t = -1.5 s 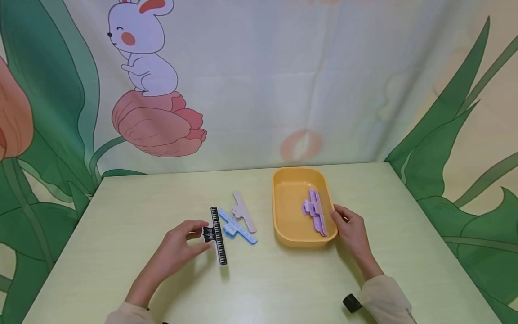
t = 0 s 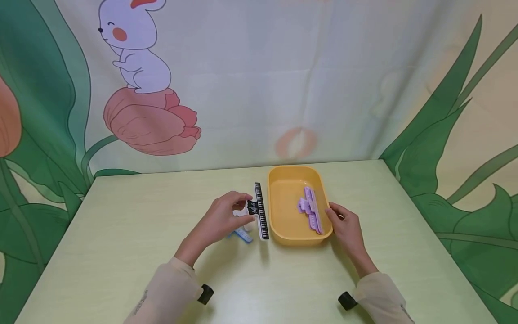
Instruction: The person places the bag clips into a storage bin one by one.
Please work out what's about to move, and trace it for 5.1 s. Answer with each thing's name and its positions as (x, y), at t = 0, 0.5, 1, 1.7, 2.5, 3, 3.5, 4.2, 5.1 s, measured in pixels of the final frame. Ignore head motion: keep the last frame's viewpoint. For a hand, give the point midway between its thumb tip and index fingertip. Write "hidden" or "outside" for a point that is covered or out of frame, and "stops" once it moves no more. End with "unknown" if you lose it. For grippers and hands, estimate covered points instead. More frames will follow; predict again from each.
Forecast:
black piano-key bag clip: (260, 211) (274, 206) (282, 204) (287, 205) (292, 208) (293, 210) (293, 215) stops
left hand: (249, 204) (263, 199) (270, 195) (276, 197) (282, 199) (282, 202) (283, 199) (266, 192) (226, 205)

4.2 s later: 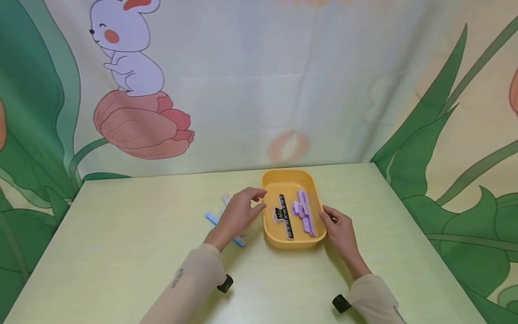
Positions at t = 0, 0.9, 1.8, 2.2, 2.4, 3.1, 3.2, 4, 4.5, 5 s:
light blue bag clip: (224, 229) (224, 229) (224, 229) (224, 229) (224, 229) (224, 230) (224, 230) (221, 232) (218, 228) (220, 216)
left hand: (260, 195) (219, 209) (213, 222) (216, 223) (216, 223) (218, 225) (218, 225) (215, 224) (212, 220) (212, 209)

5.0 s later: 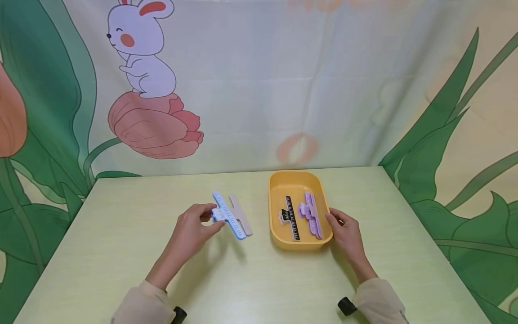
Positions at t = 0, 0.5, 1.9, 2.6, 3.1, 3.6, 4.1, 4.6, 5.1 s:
light blue bag clip: (227, 215) (240, 206) (276, 206) (288, 207) (289, 210) (289, 213) (289, 216) (296, 215) (299, 216)
left hand: (219, 209) (231, 201) (265, 200) (276, 200) (279, 201) (280, 203) (278, 207) (279, 203) (267, 193)

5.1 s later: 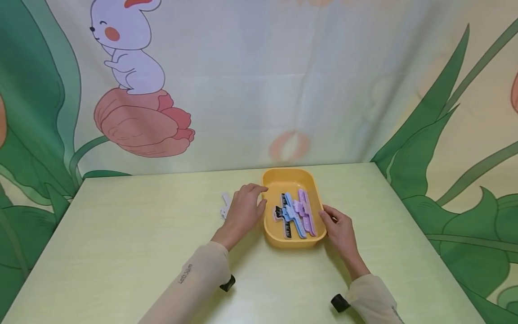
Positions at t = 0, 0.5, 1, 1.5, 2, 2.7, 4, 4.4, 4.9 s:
left hand: (260, 191) (241, 190) (219, 190) (208, 196) (211, 202) (221, 204) (226, 206) stops

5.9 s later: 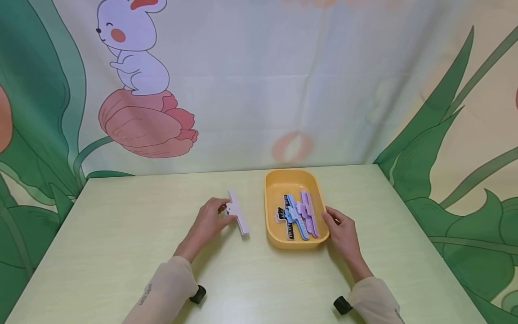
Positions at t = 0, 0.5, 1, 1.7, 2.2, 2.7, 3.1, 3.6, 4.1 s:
pale pink bag clip: (237, 211) (246, 205) (262, 202) (273, 203) (275, 206) (275, 209) (274, 211) stops
left hand: (231, 204) (238, 199) (253, 196) (264, 197) (267, 198) (267, 200) stops

